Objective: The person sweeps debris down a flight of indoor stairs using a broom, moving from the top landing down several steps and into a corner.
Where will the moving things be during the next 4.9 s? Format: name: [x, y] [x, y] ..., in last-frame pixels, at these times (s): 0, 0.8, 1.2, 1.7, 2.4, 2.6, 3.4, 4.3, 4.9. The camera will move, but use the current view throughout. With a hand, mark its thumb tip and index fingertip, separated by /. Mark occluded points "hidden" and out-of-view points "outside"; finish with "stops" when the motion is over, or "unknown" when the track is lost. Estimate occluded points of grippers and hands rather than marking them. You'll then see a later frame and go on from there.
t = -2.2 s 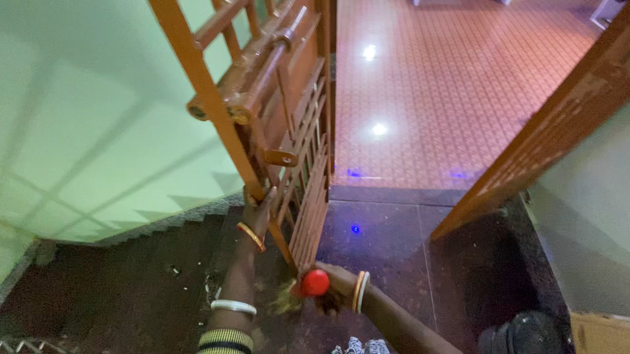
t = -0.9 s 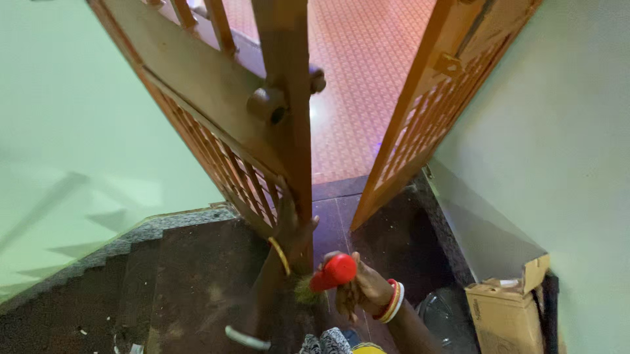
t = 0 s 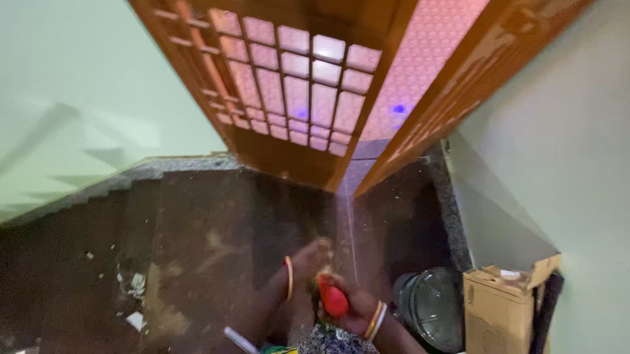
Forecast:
grass broom with red handle: [327, 288] [189, 306] [269, 273] [214, 224] [254, 231] [223, 242] [235, 272] [183, 234] [160, 213]
left hand: [332, 251]/[333, 244] [214, 315]/[217, 306] [269, 305]/[265, 285] [223, 248]/[235, 247] [281, 259]/[293, 263] [233, 264]/[249, 259] [263, 280]/[280, 284] [203, 256]/[217, 247] [189, 241]/[200, 235]
right hand: [332, 277]/[318, 285] outside/[204, 340] [268, 339]/[266, 324] [231, 262]/[232, 255] [280, 281]/[280, 257] [251, 282]/[250, 263] [272, 305]/[274, 297] [208, 273]/[210, 251] [208, 260]/[205, 238]

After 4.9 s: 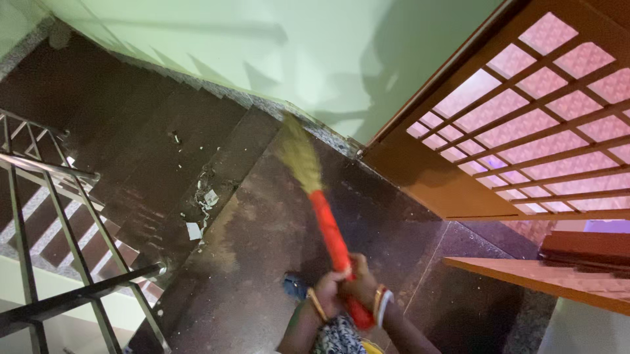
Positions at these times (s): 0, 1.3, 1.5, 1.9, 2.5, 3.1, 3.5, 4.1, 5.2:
grass broom with red handle: [322, 208] [401, 223] [376, 225] [393, 223] [398, 238] [368, 225] [324, 279] [336, 214] [299, 125]
left hand: [347, 268]/[356, 265] [438, 283]/[441, 276] [427, 287]/[424, 273] [424, 278]/[424, 270] [426, 287]/[428, 281] [401, 293]/[397, 288] [343, 317]/[354, 312] [344, 275]/[356, 279] [341, 160]/[349, 161]
right hand: [340, 285]/[344, 257] [426, 294]/[426, 271] [417, 296]/[415, 265] [409, 289]/[407, 270] [406, 298]/[401, 280] [403, 314]/[393, 286] [346, 327]/[340, 329] [352, 278]/[351, 268] [346, 176]/[339, 168]

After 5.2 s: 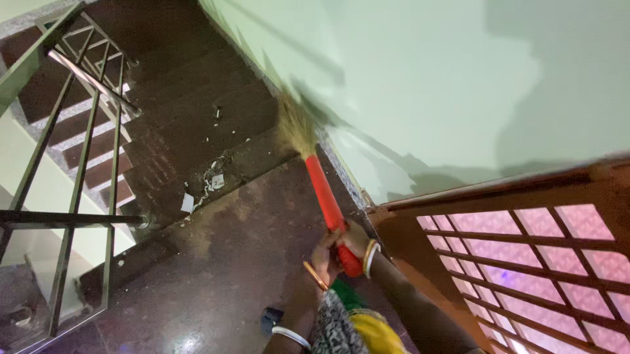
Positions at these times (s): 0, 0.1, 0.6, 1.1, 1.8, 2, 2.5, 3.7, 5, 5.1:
grass broom with red handle: [316, 172] [320, 160] [319, 156] [285, 159] outside [265, 324] [232, 248] [258, 273] [243, 311] [244, 286]
left hand: [336, 227]/[344, 230] [338, 227]/[346, 225] [336, 208]/[345, 214] [320, 222]/[331, 226] [313, 353]/[307, 344] [308, 320]/[315, 313] [303, 283]/[299, 271] [325, 256]/[331, 258] [291, 299]/[302, 305] [291, 279]/[301, 290]
right hand: [336, 239]/[333, 228] [338, 238]/[335, 228] [336, 221]/[332, 217] [327, 230]/[320, 218] outside/[309, 349] [316, 334]/[310, 322] [310, 289]/[307, 287] [333, 273]/[321, 269] [293, 317]/[289, 317] [291, 296]/[289, 301]

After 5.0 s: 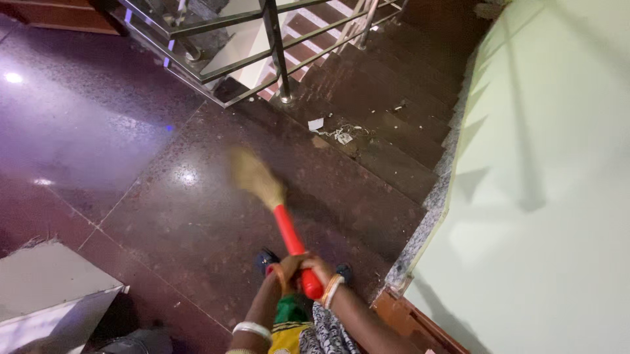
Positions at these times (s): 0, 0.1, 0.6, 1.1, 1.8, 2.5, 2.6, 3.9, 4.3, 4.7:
grass broom with red handle: [282, 215] [303, 206] [257, 190] [142, 230] [248, 157] [234, 196] [272, 179] [371, 139] [323, 200] [394, 156]
left hand: [308, 253]/[307, 265] [324, 245]/[319, 259] [287, 252]/[288, 244] [171, 237]/[183, 241] [240, 213]/[251, 206] [268, 222]/[275, 230] [301, 214]/[305, 219] [386, 202]/[385, 197] [364, 233]/[367, 243] [401, 214]/[402, 215]
right hand: [299, 262]/[294, 258] [316, 252]/[309, 252] [280, 268]/[286, 249] [174, 258]/[184, 250] [241, 225]/[251, 212] [258, 238]/[257, 235] [287, 222]/[282, 221] [371, 219]/[371, 203] [362, 241]/[354, 240] [382, 218]/[383, 206]

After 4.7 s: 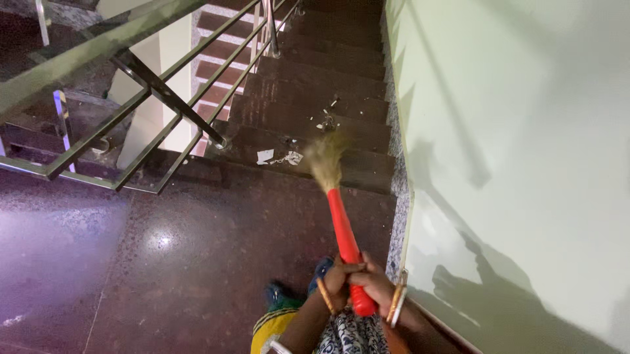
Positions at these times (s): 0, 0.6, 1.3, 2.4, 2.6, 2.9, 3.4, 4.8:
grass broom with red handle: [337, 205] [254, 172] [271, 133] [328, 141] [350, 124] [348, 86] [291, 83] [304, 187]
left hand: [364, 264]/[367, 259] [282, 196]/[288, 197] [299, 176]/[302, 174] [343, 174]/[346, 177] [343, 161]/[344, 158] [335, 153]/[330, 155] [278, 123]/[282, 141] [267, 224]/[268, 234]
right hand: [348, 277]/[345, 258] [274, 212]/[275, 203] [295, 179]/[299, 167] [340, 180]/[335, 180] [339, 161]/[338, 164] [335, 156]/[333, 155] [260, 152]/[261, 154] [248, 218]/[246, 217]

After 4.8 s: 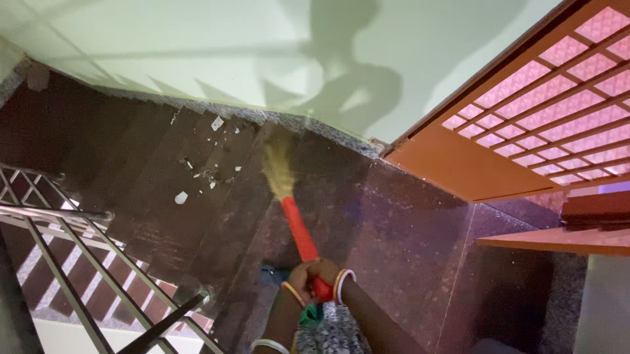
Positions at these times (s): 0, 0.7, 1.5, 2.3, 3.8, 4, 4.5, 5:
grass broom with red handle: [290, 208] [366, 237] [302, 223] [176, 246] [191, 229] [191, 237] [214, 261] [217, 216]
left hand: [321, 252]/[330, 253] [394, 293]/[401, 296] [311, 264]/[317, 272] [235, 248]/[244, 246] [228, 187]/[233, 175] [213, 189]/[217, 175] [232, 226]/[236, 217] [239, 158]/[237, 154]
right hand: [308, 272]/[306, 275] [372, 295]/[365, 301] [299, 280]/[293, 283] [243, 262]/[243, 263] [240, 191]/[232, 188] [238, 185]/[226, 186] [239, 224]/[246, 221] [249, 145]/[245, 153]

